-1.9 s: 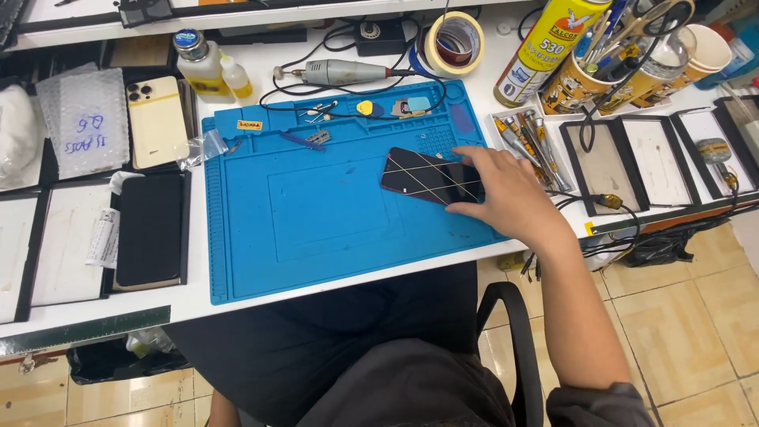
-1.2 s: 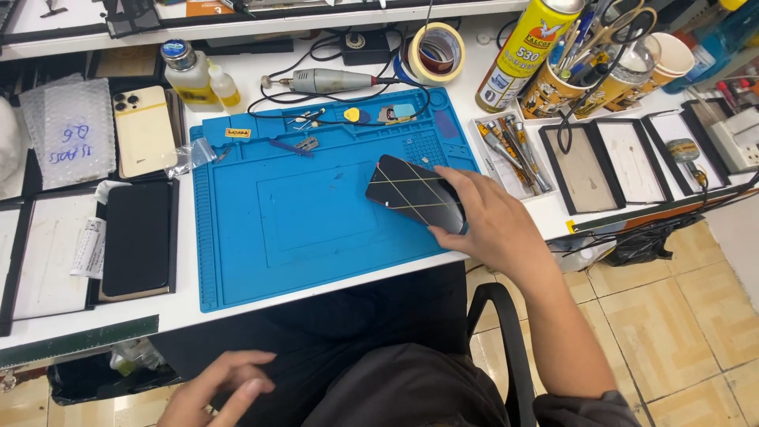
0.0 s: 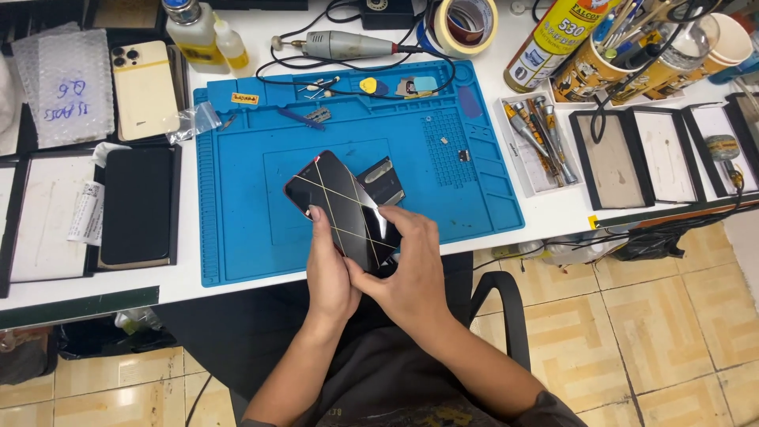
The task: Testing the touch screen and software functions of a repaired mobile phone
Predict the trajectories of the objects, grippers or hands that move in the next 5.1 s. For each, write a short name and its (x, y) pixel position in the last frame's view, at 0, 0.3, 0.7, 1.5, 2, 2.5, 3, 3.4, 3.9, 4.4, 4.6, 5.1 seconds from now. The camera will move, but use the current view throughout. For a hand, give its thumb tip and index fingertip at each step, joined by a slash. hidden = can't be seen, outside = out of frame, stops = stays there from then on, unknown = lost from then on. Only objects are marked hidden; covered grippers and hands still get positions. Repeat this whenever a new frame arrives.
red smartphone with rubber bands: (344, 212) (354, 203) (391, 193) (423, 197) (427, 200) (430, 199) (442, 197) (449, 192) (449, 188) (439, 192) (440, 192) (425, 206)
black Mi phone battery: (378, 185) (370, 195) (362, 205) (356, 220) (357, 250) (346, 231) (363, 236) (382, 238) (384, 233) (390, 233) (395, 234) (387, 236)
black charging cable: hidden hidden (400, 272) (406, 275) (408, 279) (412, 275) hidden hidden hidden (416, 293) (423, 294) hidden
left hand: (317, 205)/(347, 185) (295, 209)/(325, 177) (369, 213)/(326, 176) (360, 230)/(330, 200) (371, 249)/(345, 236) (346, 234)/(322, 228) (350, 232)/(337, 217) (351, 232)/(348, 234) (369, 242)/(359, 227) (394, 275)/(370, 222) (401, 278)/(379, 229) (397, 273)/(378, 228)
right hand: (353, 259)/(385, 211) (361, 253)/(409, 208) (401, 250)/(431, 217) (428, 260)/(439, 207) (433, 260)/(437, 187) (436, 264)/(447, 184) (452, 257)/(440, 191) (470, 247)/(434, 209) (471, 243)/(432, 207) (478, 236)/(428, 206) (482, 238)/(431, 209) (462, 250)/(416, 220)

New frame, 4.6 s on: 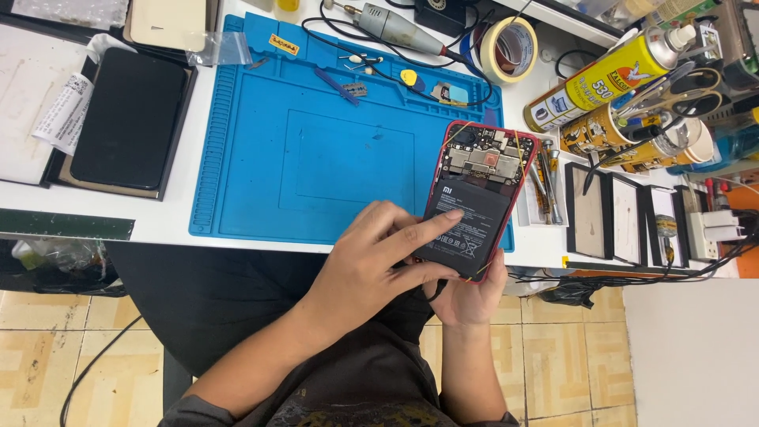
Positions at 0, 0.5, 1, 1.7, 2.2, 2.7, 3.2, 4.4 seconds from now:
red smartphone with rubber bands: (478, 198) (461, 207) (454, 197) (518, 234) (513, 233) (497, 189) (483, 187) (469, 196)
black Mi phone battery: (464, 225) (452, 226) (447, 216) (492, 239) (489, 237) (484, 204) (470, 201) (461, 207)
left hand: (451, 270)/(456, 217) (449, 264)/(450, 216) (439, 243)/(445, 200) (446, 235)/(434, 231) (442, 224)/(438, 226) (437, 228)/(425, 190) (463, 250)/(459, 243) (437, 232)/(435, 230)
right hand: (506, 251)/(465, 212) (488, 257)/(446, 218) (457, 238)/(444, 204) (480, 252)/(501, 228) (478, 249)/(503, 224) (483, 219)/(484, 190) (484, 228)/(470, 197) (463, 225)/(460, 198)

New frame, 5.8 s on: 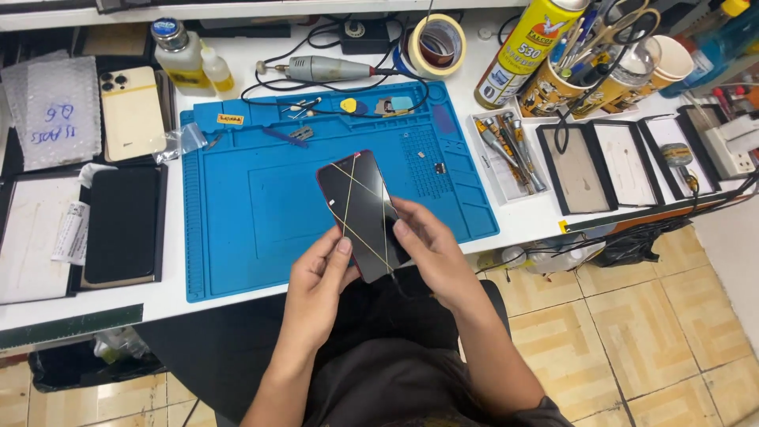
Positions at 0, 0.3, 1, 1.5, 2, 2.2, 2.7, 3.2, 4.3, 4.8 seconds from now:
red smartphone with rubber bands: (364, 216) (385, 219) (279, 254) (339, 204) (337, 204) (332, 204) (333, 209) (331, 210) (324, 215) (331, 213)
black charging cable: (398, 287) (403, 289) (378, 280) (361, 274) (362, 272) (358, 274) (356, 279) (353, 279) (336, 286) (345, 283)
left hand: (349, 243)/(359, 217) (365, 249)/(366, 229) (270, 282)/(271, 257) (307, 194)/(323, 177) (302, 201)/(336, 187) (298, 205)/(340, 192) (299, 206)/(345, 196) (298, 206)/(347, 193) (288, 207)/(345, 202) (293, 207)/(352, 199)
right hand: (396, 225)/(386, 201) (399, 226)/(383, 211) (303, 253)/(289, 243) (354, 212)/(375, 171) (364, 211)/(366, 187) (362, 212)/(364, 189) (370, 221)/(371, 195) (377, 225)/(380, 192) (388, 267)/(387, 224) unknown

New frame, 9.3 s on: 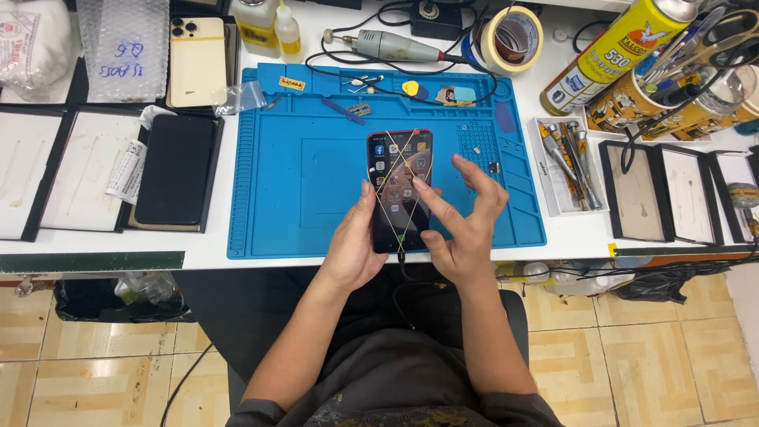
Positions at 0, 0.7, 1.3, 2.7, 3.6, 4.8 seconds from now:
right hand: (422, 235)/(416, 181) (479, 235)/(447, 153) (427, 238)/(411, 165) (451, 242)/(430, 159) (421, 270)/(397, 189) (412, 225)/(438, 172)

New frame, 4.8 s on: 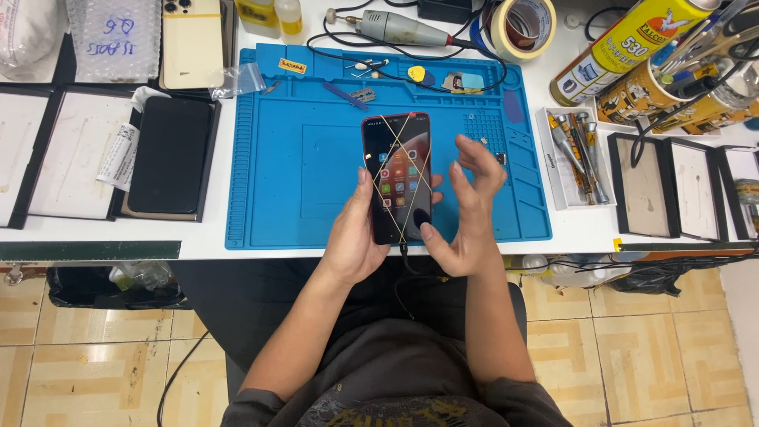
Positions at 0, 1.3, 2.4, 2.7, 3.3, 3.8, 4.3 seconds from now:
right hand: (421, 219)/(452, 164) (416, 224)/(443, 163) (445, 244)/(417, 169) (444, 244)/(417, 172) (415, 276)/(405, 207) (419, 265)/(407, 213) (413, 248)/(407, 201)

